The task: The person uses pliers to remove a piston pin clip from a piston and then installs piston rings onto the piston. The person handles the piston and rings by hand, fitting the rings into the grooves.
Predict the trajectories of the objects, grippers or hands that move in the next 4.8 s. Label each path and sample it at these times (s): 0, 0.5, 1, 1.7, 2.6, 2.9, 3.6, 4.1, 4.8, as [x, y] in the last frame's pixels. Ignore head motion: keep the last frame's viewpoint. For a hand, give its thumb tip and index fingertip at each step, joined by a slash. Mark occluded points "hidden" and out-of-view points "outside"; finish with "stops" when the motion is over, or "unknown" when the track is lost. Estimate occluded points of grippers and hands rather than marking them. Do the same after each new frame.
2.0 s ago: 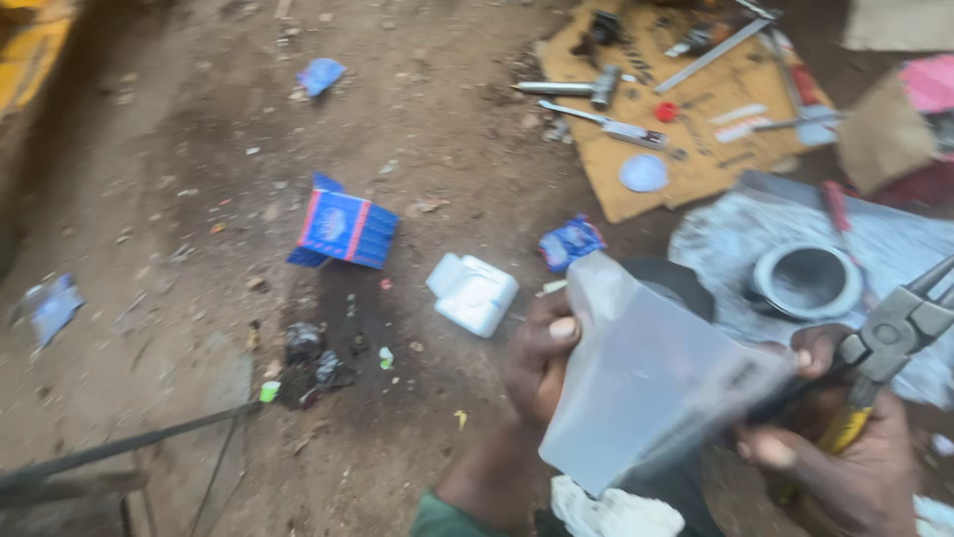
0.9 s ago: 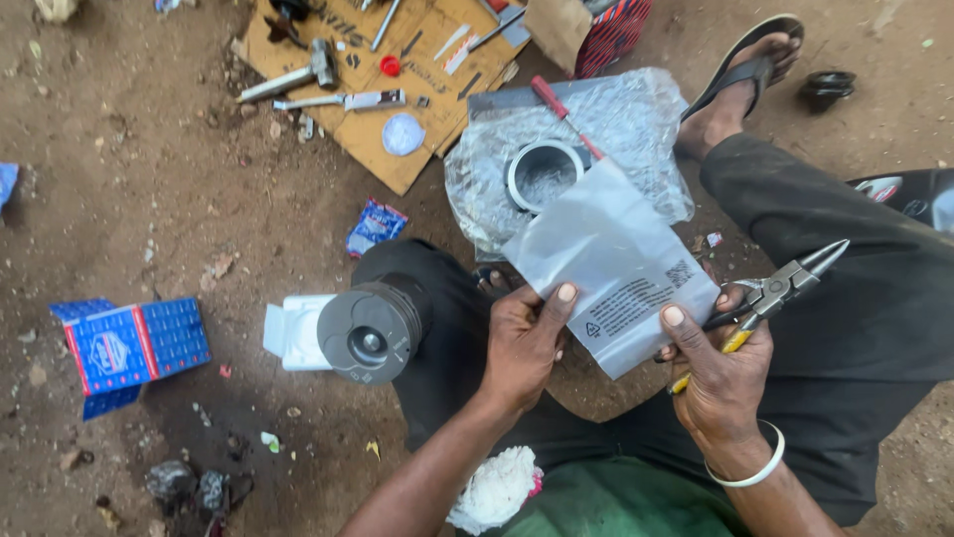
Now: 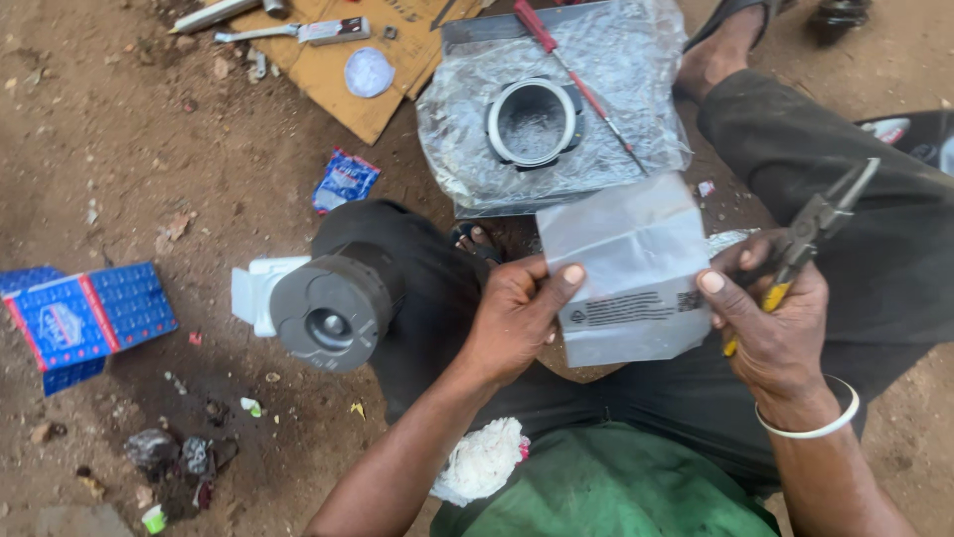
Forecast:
yellow and black handled circlip pliers: [794, 257] [767, 271] outside hidden [644, 314] [653, 303] [641, 307] [655, 325] [650, 321]
clear plastic bag with printed label: [626, 273] [641, 289] [654, 54] [614, 76] stops
left hand: [574, 272]/[592, 276] [591, 310]/[597, 276] [433, 376]/[430, 354] [301, 450]/[335, 439] [529, 329]/[569, 309] [571, 359]/[573, 336] [552, 346]/[565, 350] [559, 354]/[566, 344] [560, 365]/[569, 346]
right hand: [707, 278]/[745, 262] [693, 318]/[710, 278] [691, 30]/[702, 33] [774, 17]/[765, 42] [585, 353]/[602, 340] [599, 340]/[621, 325] [598, 354]/[613, 333] [604, 365]/[623, 352] [605, 367]/[621, 346]

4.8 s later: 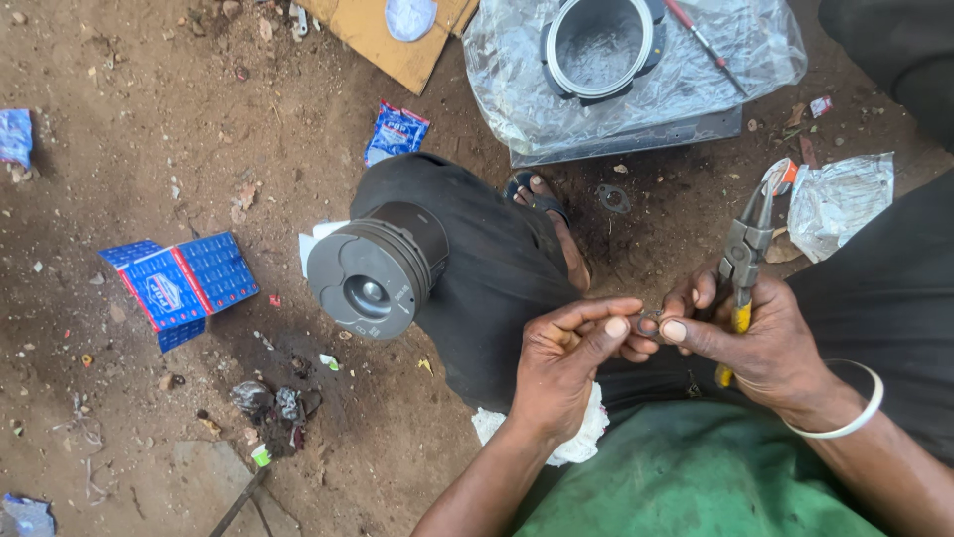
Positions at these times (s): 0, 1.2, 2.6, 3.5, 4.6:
yellow and black handled circlip pliers: [738, 274] [709, 349] [694, 315] [700, 321] [698, 304]
small metal circlip: [648, 322] hidden [626, 243] [633, 251] [637, 235]
left hand: [620, 331]/[632, 308] [600, 275]/[594, 273] [610, 249]/[603, 250] [623, 262]/[619, 260] [627, 249]/[637, 224]
right hand: [677, 329]/[699, 304] [752, 426]/[701, 356] [738, 381]/[699, 334] [739, 379]/[705, 356] [709, 349]/[679, 315]

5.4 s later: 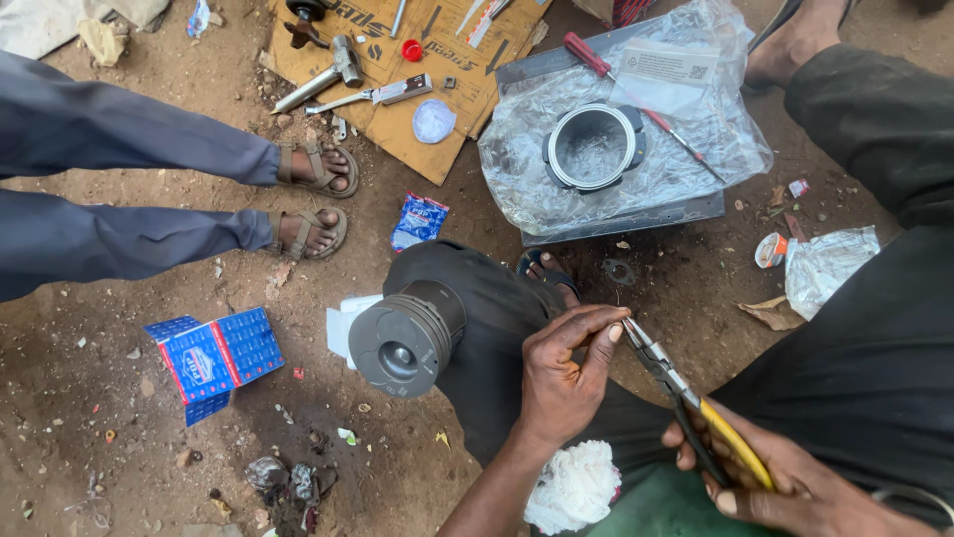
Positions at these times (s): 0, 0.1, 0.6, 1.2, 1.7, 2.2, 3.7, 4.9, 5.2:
yellow and black handled circlip pliers: [683, 391] [682, 394] [692, 409] [680, 404] [702, 377] [749, 356] [753, 371] [628, 402] [622, 401]
gray metal piston: [404, 340] [404, 340] [404, 340] [404, 340] [404, 340] [404, 340] [384, 353] [394, 346] [392, 345]
small metal circlip: [626, 318] [628, 321] [655, 338] [637, 331] hidden hidden hidden [558, 341] [555, 340]
left hand: [617, 328]/[625, 311] [619, 332]/[627, 314] [637, 347]/[653, 331] [622, 338]/[636, 321] [608, 334]/[616, 320] [456, 417]/[352, 384] [452, 360]/[313, 337] [450, 366]/[341, 332] [440, 360]/[335, 345]
right hand: [715, 503]/[680, 421] [716, 500]/[676, 410] [714, 480]/[692, 418] [716, 471]/[682, 412] [751, 444]/[714, 396] [795, 424]/[749, 370] [802, 440]/[746, 380] [689, 462]/[629, 416] [682, 460]/[619, 408]

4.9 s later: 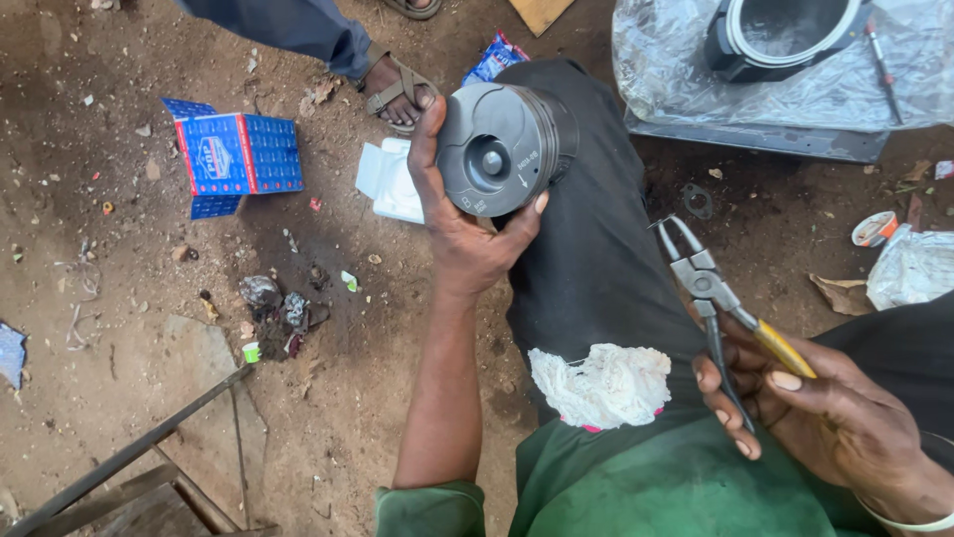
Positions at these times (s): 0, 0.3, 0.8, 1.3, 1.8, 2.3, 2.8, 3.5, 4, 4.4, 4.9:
yellow and black handled circlip pliers: [720, 306] [716, 302] [707, 295] [726, 292] [667, 280] [622, 252] [619, 250] [612, 246] [607, 247] stops
gray metal piston: [499, 149] [494, 151] [480, 121] [471, 99] [503, 129] [506, 134] [497, 136] stops
left hand: [544, 204]/[438, 117] [528, 198]/[427, 129] [503, 192]/[433, 73] [465, 151]/[433, 53] [555, 218]/[447, 100] [556, 220]/[448, 104] [551, 215]/[445, 109] [542, 207]/[436, 110] [537, 200]/[434, 112] stops
right hand: [780, 378]/[710, 323] [775, 373]/[703, 312] [760, 364]/[698, 310] [781, 361]/[717, 312] [725, 346]/[658, 295] [691, 312]/[622, 270] [692, 302]/[618, 267] [679, 301]/[606, 265] [674, 305]/[599, 266] [670, 307]/[602, 268] [666, 307]/[601, 274]

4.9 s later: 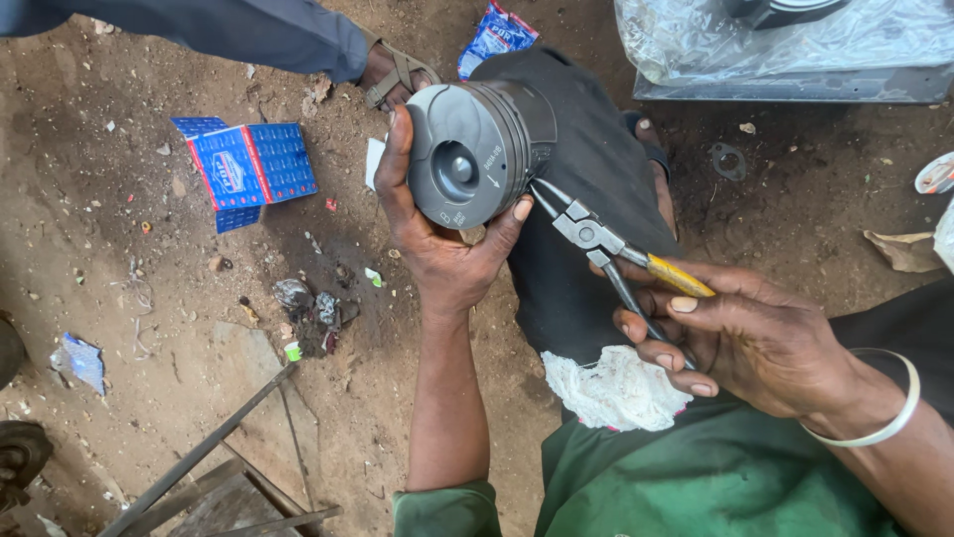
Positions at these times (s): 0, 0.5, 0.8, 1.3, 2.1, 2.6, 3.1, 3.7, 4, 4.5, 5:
gray metal piston: [474, 154] [474, 153] [473, 157] [469, 158] [470, 163] [463, 165] [465, 158] [463, 160] stops
left hand: [530, 205]/[405, 133] [530, 203]/[404, 135] [525, 204]/[406, 135] [519, 205]/[399, 136] [521, 208]/[405, 143] [514, 207]/[398, 144] [521, 202]/[403, 142] [523, 205]/[399, 141] [519, 205]/[398, 141] [515, 200]/[403, 141] [517, 199]/[396, 150]

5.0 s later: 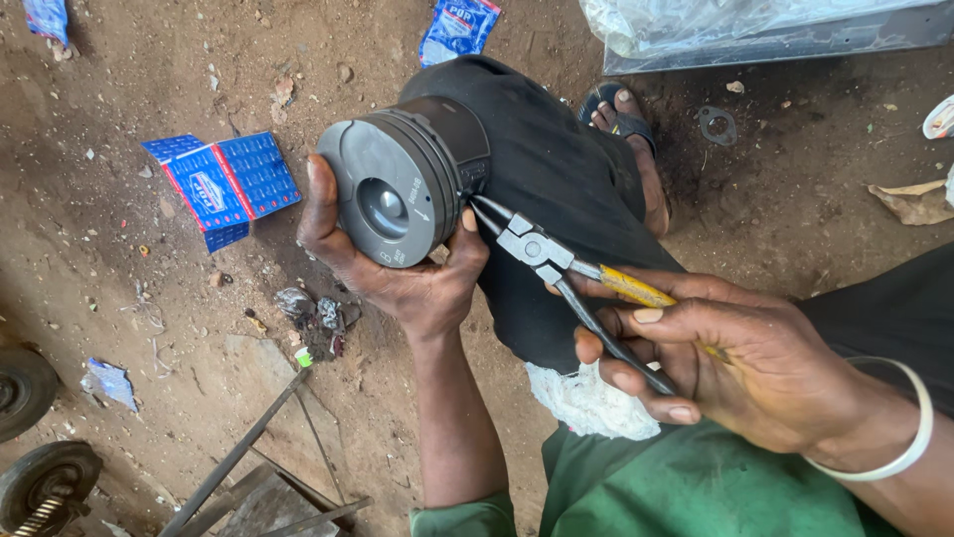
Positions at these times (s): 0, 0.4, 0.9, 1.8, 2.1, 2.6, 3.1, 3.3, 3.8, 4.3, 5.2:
yellow and black handled circlip pliers: [559, 267] [659, 282] [611, 188] [558, 82] [696, 195] [617, 244] [620, 236] [619, 238] [612, 237] [577, 245] [544, 258]
gray metal piston: [398, 183] [386, 163] [353, 160] [362, 180] [350, 168] stops
left hand: [471, 209]/[325, 179] [400, 225]/[305, 145] [339, 205]/[284, 88] [420, 228]/[294, 114] [385, 218]/[293, 115] [419, 219]/[288, 122] [416, 230]/[284, 126] stops
right hand: [655, 312]/[574, 288] [714, 356]/[663, 287] [598, 248]/[605, 181] [524, 176]/[531, 83] [721, 284]/[701, 246] [668, 318]/[638, 277] [675, 306]/[639, 255] [673, 307]/[635, 261] [669, 300]/[626, 257] [636, 317]/[586, 266] [595, 335]/[541, 286]

